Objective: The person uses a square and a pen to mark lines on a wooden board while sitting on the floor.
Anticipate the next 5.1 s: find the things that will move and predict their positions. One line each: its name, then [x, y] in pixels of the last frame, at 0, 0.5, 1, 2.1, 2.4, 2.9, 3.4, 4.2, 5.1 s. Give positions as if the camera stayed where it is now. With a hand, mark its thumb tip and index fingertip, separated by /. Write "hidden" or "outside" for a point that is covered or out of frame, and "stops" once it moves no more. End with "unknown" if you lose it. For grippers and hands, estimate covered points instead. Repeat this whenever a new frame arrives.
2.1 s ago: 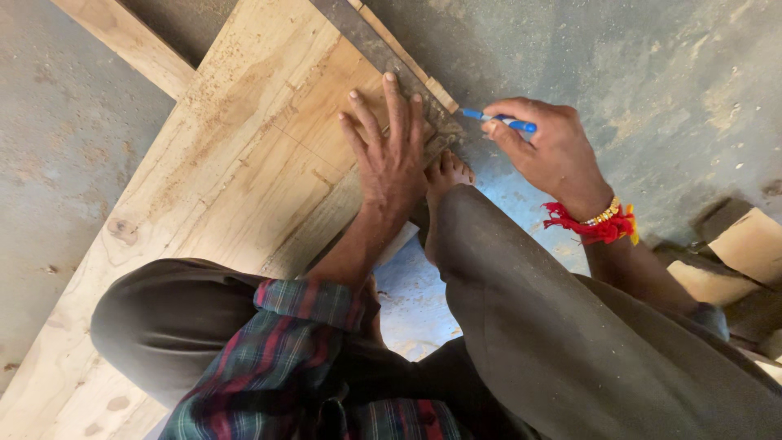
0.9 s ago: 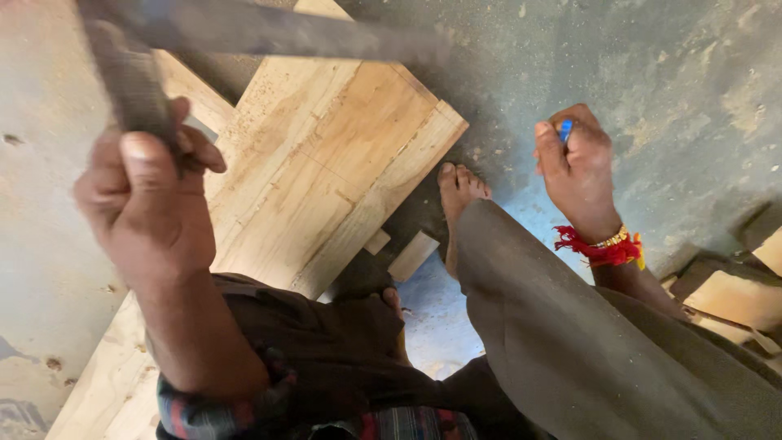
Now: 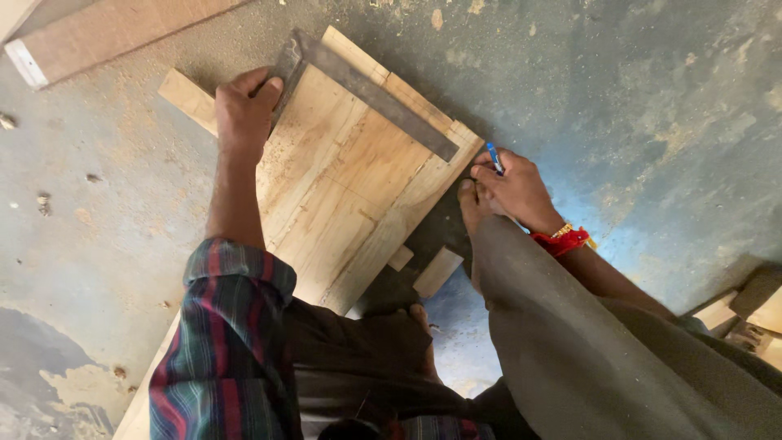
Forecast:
metal try square: [352, 81] [360, 79] [364, 77] [364, 75] [368, 72] [370, 74] [369, 71] [372, 75] [365, 74]
blue and white pen: [496, 160] [464, 175] [455, 171] [454, 177] [454, 179] [455, 182] [453, 186] stops
left hand: [278, 83]/[279, 74] [287, 75]/[285, 73] [287, 68]/[287, 69] [288, 70]/[288, 65] [289, 67]/[287, 65] [289, 65]/[286, 66] [286, 63]/[292, 68] [285, 66]/[287, 64] [387, 106]/[301, 39]
right hand: [475, 171]/[477, 167] [455, 174]/[458, 155] [452, 175]/[456, 147] [449, 175]/[455, 149] [454, 177]/[458, 147] [458, 183]/[462, 146] [443, 195]/[464, 145] stops

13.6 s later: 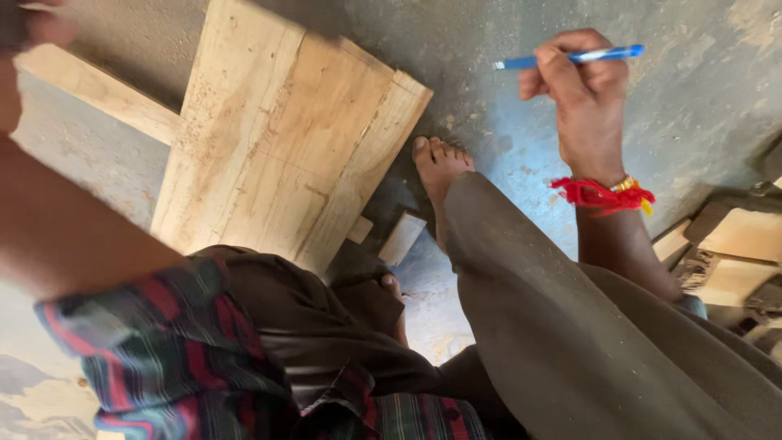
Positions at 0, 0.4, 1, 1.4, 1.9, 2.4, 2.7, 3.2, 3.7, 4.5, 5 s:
blue and white pen: [569, 57] [564, 95] [472, 118] [456, 113] [458, 111] [453, 104] stops
right hand: [550, 52]/[543, 53] [547, 91]/[530, 97] [457, 128]/[444, 120] [440, 128]/[437, 120] [438, 124]/[436, 112] [433, 116]/[430, 105] stops

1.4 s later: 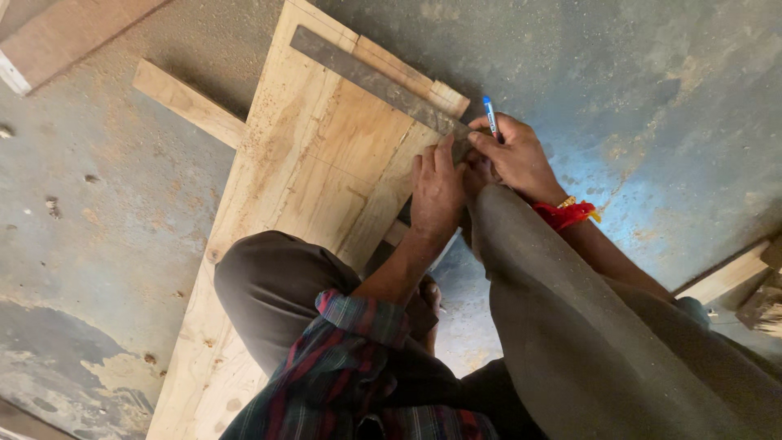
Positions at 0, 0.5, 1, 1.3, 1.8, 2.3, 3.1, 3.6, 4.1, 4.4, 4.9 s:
blue and white pen: [492, 123] [495, 121] [489, 113] stops
left hand: [462, 167]/[448, 135] [455, 173]/[434, 132] [423, 162]/[415, 108] [424, 155]/[421, 104] [430, 162]/[423, 103] [428, 165]/[421, 102] [435, 167]/[417, 99] stops
right hand: [475, 138]/[473, 130] [474, 134]/[472, 122] [468, 126]/[466, 115] [468, 126]/[465, 118] [469, 124]/[465, 119] stops

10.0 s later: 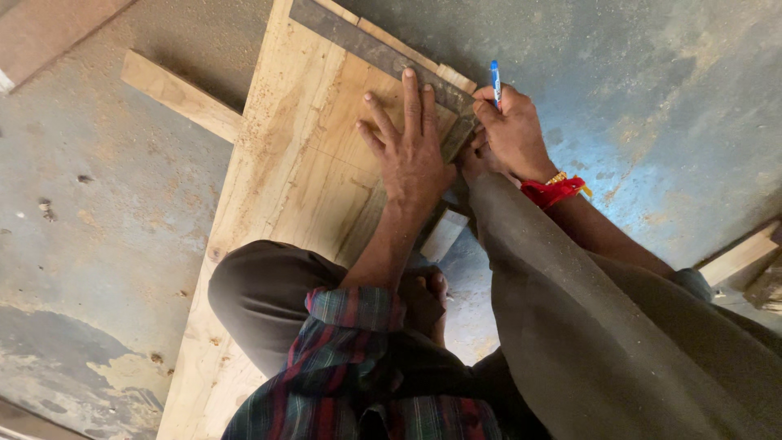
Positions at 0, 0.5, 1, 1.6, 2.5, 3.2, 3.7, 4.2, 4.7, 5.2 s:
left hand: [444, 162]/[426, 86] [444, 158]/[425, 87] [445, 159]/[425, 87] [447, 162]/[425, 89] [448, 160]/[426, 86] [445, 163]/[427, 87] [448, 160]/[427, 86] [450, 156]/[426, 85] [441, 169]/[410, 88] [448, 163]/[414, 84]

